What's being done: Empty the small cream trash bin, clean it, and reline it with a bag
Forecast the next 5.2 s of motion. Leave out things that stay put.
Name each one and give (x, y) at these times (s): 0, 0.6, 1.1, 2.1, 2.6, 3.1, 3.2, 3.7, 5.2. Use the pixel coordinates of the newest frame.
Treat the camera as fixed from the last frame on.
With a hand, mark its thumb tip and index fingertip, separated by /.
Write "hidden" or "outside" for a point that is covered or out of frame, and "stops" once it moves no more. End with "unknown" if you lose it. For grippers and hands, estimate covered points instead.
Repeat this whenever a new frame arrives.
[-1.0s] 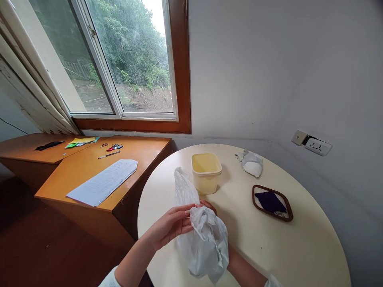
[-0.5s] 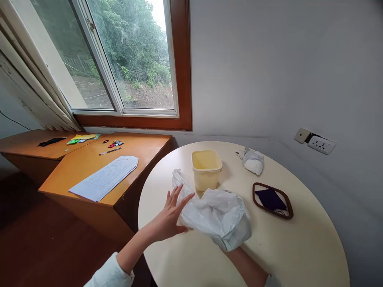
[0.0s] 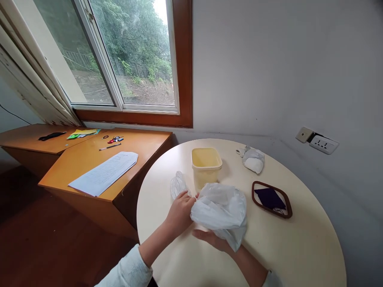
translucent white bin liner: (215, 209) (227, 203) (239, 193) (235, 135) (223, 147) (211, 149) (213, 151) (214, 170) (207, 184)
small cream trash bin: (206, 167) (206, 167) (206, 167) (205, 173) (212, 189) stops
left hand: (193, 210)/(197, 211) (180, 207)/(189, 205) (177, 177)/(178, 179) (195, 164)/(196, 167) (200, 172)/(199, 175) (200, 149)/(200, 152) (195, 150)/(197, 151) (175, 179)/(175, 172) (189, 154)/(184, 157)
right hand: (196, 226)/(195, 207) (225, 196)/(219, 198) (251, 187)/(250, 184) (223, 138)/(226, 136) (212, 153)/(214, 148) (214, 153)/(213, 150) (221, 152)/(219, 148) (260, 180)/(256, 182) (238, 221)/(233, 211)

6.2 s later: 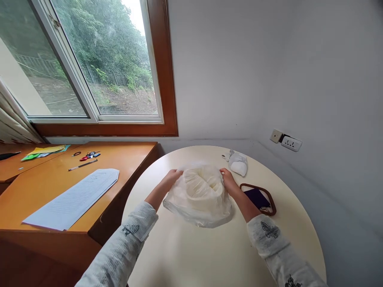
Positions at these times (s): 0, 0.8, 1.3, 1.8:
translucent white bin liner: (199, 197) (203, 206) (205, 211) (206, 217)
small cream trash bin: (203, 194) (204, 198) (205, 200) (206, 203)
left hand: (188, 173)/(185, 175) (191, 202)/(180, 175) unknown
right hand: (218, 170)/(217, 174) (227, 177)/(221, 172) unknown

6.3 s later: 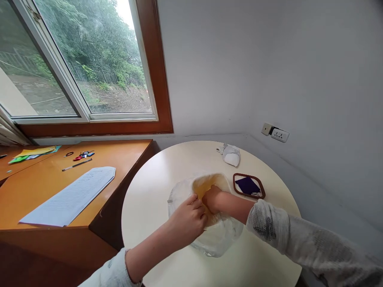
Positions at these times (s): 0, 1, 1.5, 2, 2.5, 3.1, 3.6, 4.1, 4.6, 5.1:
translucent white bin liner: (209, 223) (208, 221) (209, 212) (204, 201) (201, 198) stops
small cream trash bin: (211, 204) (207, 201) (204, 195) (200, 184) stops
brown bin rim ring: (249, 186) (249, 186) (249, 186) (248, 184) (248, 184) (237, 153) (196, 141) (195, 141) (198, 152) (194, 154)
left hand: (204, 221)/(198, 222) (201, 217)/(197, 222) (200, 207)/(195, 209) (201, 192)/(195, 190) (196, 190)/(189, 169) (186, 186)/(182, 157) (181, 141)/(178, 135) (182, 145)/(176, 135) (184, 147)/(185, 139) (181, 146)/(182, 140)

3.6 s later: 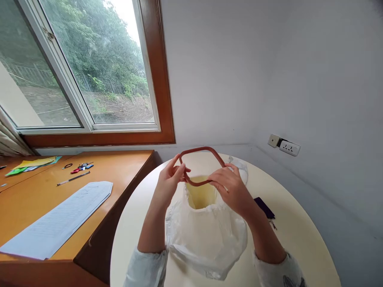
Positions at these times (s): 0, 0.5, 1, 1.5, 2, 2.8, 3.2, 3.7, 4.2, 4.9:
brown bin rim ring: (202, 166) (200, 164) (204, 178) (200, 180) (201, 167) (195, 193) (196, 201) (203, 182) (204, 187) (204, 189)
left hand: (185, 164)/(181, 155) (186, 167)/(179, 153) (188, 170)/(188, 159) (184, 168)/(185, 160) (186, 169)/(179, 156) (187, 170)/(191, 166) (189, 171)/(193, 166) (184, 169)/(186, 165) (187, 174)/(189, 171) (191, 177)/(190, 176)
right hand: (215, 180)/(208, 182) (223, 173)/(219, 167) (226, 171)/(225, 157) (219, 176)/(219, 164) (220, 175)/(221, 159) (215, 181)/(211, 175) (214, 185)/(223, 193) (222, 181)/(232, 190) (222, 185)/(232, 193) (222, 187)/(231, 195)

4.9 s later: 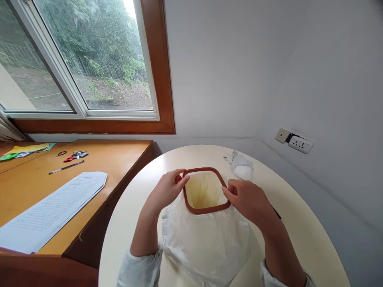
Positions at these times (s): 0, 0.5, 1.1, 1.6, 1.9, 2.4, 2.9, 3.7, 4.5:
left hand: (190, 175)/(190, 172) (190, 176)/(190, 174) (190, 176)/(190, 175) (190, 179)/(191, 183) (190, 180)/(191, 180) (189, 179)/(189, 177) (189, 179)/(189, 178) (190, 180)/(190, 172) (192, 181)/(191, 176)
right hand: (227, 188)/(237, 199) (226, 187)/(237, 199) (226, 187)/(238, 200) (226, 187)/(238, 199) (227, 186)/(237, 198) (226, 186)/(237, 199) (226, 187)/(237, 199) (224, 186)/(217, 178) (223, 185)/(219, 181)

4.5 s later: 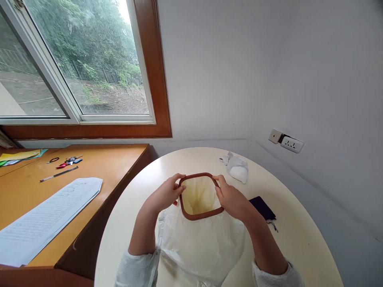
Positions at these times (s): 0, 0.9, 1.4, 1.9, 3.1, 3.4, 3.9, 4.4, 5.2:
translucent white bin liner: (201, 234) (201, 234) (219, 232) (248, 215) (270, 214) stops
small cream trash bin: (201, 211) (201, 211) (216, 210) (247, 201) (277, 204) stops
brown bin rim ring: (201, 196) (202, 198) (220, 196) (251, 182) (276, 183) stops
dark purple cloth: (263, 210) (263, 210) (269, 220) (295, 255) (298, 269) stops
left hand: (188, 184)/(187, 179) (187, 204)/(187, 186) (217, 221)/(207, 212) (251, 206)/(242, 195) (192, 245)/(192, 215) (177, 256)/(180, 226) stops
right hand: (218, 187)/(214, 182) (250, 201)/(245, 193) (270, 235)/(265, 222) (292, 273)/(284, 254) outside/(268, 278) (216, 252)/(207, 231) unknown

